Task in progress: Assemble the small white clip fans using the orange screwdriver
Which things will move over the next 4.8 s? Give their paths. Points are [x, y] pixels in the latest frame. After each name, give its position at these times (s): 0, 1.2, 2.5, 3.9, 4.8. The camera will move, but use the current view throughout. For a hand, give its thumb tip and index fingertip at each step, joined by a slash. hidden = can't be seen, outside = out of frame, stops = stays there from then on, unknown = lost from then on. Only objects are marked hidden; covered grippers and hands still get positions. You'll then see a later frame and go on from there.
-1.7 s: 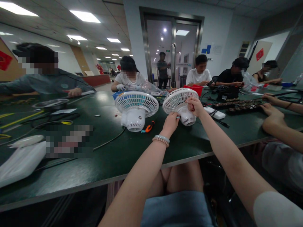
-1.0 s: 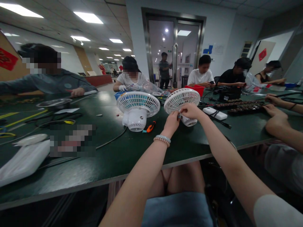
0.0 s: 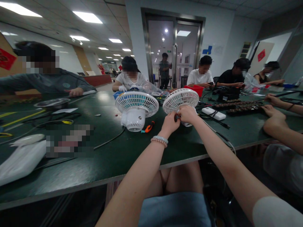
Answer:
left hand: [178, 120]/[179, 116] [177, 119]/[178, 116] [178, 120]/[179, 116] [174, 126]/[178, 124] [175, 128]/[179, 127]

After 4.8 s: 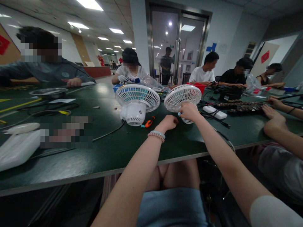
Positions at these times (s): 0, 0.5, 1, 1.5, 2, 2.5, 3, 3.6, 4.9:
left hand: [175, 124]/[179, 123] [175, 115]/[176, 115] [177, 115]/[178, 114] stops

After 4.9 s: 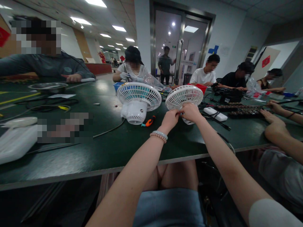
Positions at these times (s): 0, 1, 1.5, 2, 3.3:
orange and black screwdriver: [151, 122] [151, 122] hidden hidden [161, 112]
left hand: [179, 114]/[181, 114] [176, 116]/[180, 115] [158, 117]/[158, 114] [159, 119]/[160, 116] [162, 110]/[159, 111]

